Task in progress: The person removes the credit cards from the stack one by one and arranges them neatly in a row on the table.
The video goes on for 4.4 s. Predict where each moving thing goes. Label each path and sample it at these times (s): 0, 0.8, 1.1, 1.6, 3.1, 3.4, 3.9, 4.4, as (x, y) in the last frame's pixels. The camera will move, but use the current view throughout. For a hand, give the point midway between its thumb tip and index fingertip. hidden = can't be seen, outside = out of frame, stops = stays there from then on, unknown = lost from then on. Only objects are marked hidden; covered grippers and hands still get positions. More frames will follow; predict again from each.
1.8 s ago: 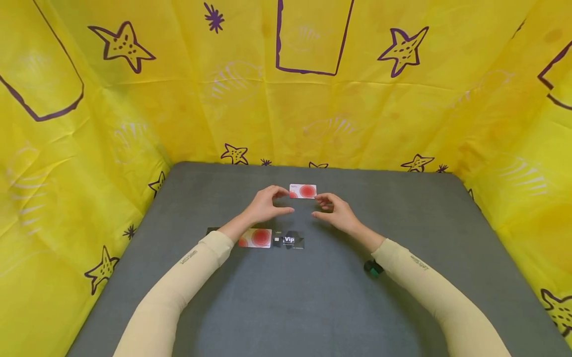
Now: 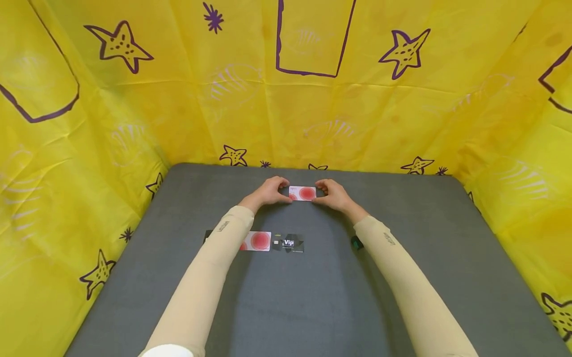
red and white card: (302, 193) (302, 193) (302, 194) (301, 194) (304, 192) (307, 194) (311, 200) (319, 212)
left hand: (287, 193) (290, 195) (289, 195) (289, 195) (292, 193) (294, 195) (298, 200) (305, 213)
right hand: (311, 193) (311, 194) (311, 195) (310, 195) (313, 195) (315, 198) (320, 203) (328, 216)

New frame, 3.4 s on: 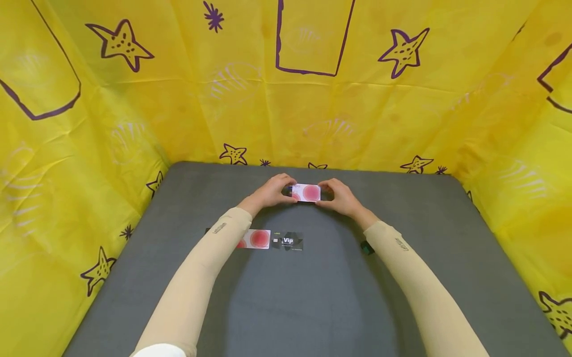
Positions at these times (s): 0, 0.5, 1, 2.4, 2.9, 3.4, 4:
red and white card: (307, 192) (310, 199) (318, 210) (322, 241) stops
left hand: (293, 194) (298, 199) (305, 211) (310, 244) stops
right hand: (314, 196) (320, 202) (327, 215) (332, 246) stops

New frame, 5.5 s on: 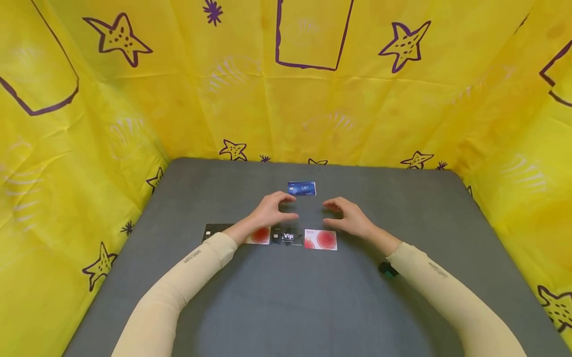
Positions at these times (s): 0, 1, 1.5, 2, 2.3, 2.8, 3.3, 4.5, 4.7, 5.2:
left hand: (293, 210) (289, 195) (287, 191) stops
right hand: (321, 215) (317, 197) (314, 191) (310, 189) stops

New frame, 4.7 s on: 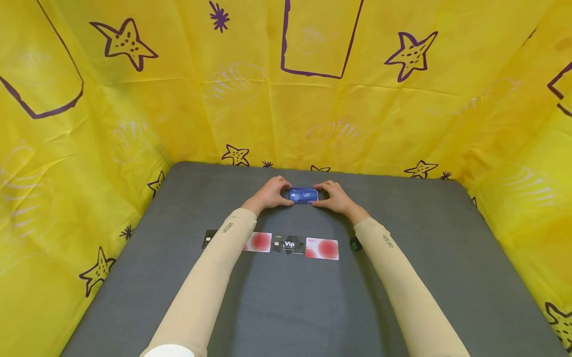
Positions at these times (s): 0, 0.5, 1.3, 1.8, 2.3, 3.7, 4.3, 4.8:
blue VIP card: (304, 195) (305, 195) (310, 200) (314, 208) (324, 221) (358, 246) stops
left hand: (289, 197) (290, 197) (294, 202) (298, 210) (307, 222) (343, 246) stops
right hand: (310, 196) (311, 197) (318, 203) (323, 211) (333, 225) (367, 250) stops

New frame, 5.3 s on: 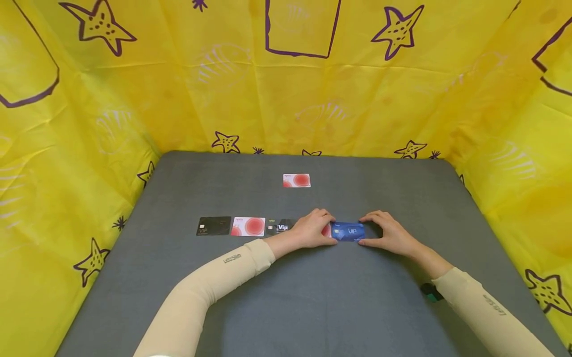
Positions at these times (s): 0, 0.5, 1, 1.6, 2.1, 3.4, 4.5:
left hand: (334, 233) (329, 222) (308, 208) (288, 192) (282, 182) stops
right hand: (358, 233) (349, 218) (330, 206) (316, 190) (313, 182) (305, 182) (304, 183)

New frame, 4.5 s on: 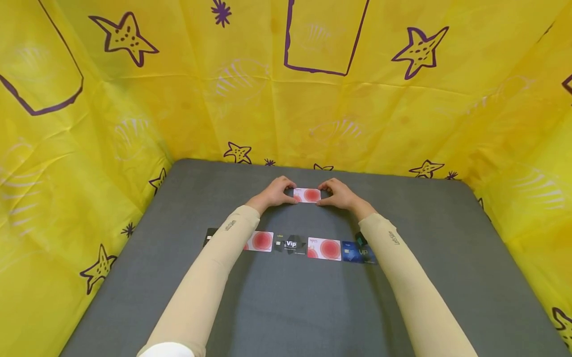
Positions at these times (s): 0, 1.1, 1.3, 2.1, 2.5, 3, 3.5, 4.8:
red and white card: (307, 195) (307, 196) (307, 196) (306, 196) (307, 195) (313, 199) (325, 210) (378, 245)
left hand: (293, 196) (294, 196) (294, 195) (294, 196) (295, 195) (300, 200) (311, 209) (365, 245)
right hand: (315, 197) (316, 197) (315, 197) (314, 198) (313, 198) (320, 202) (333, 212) (387, 249)

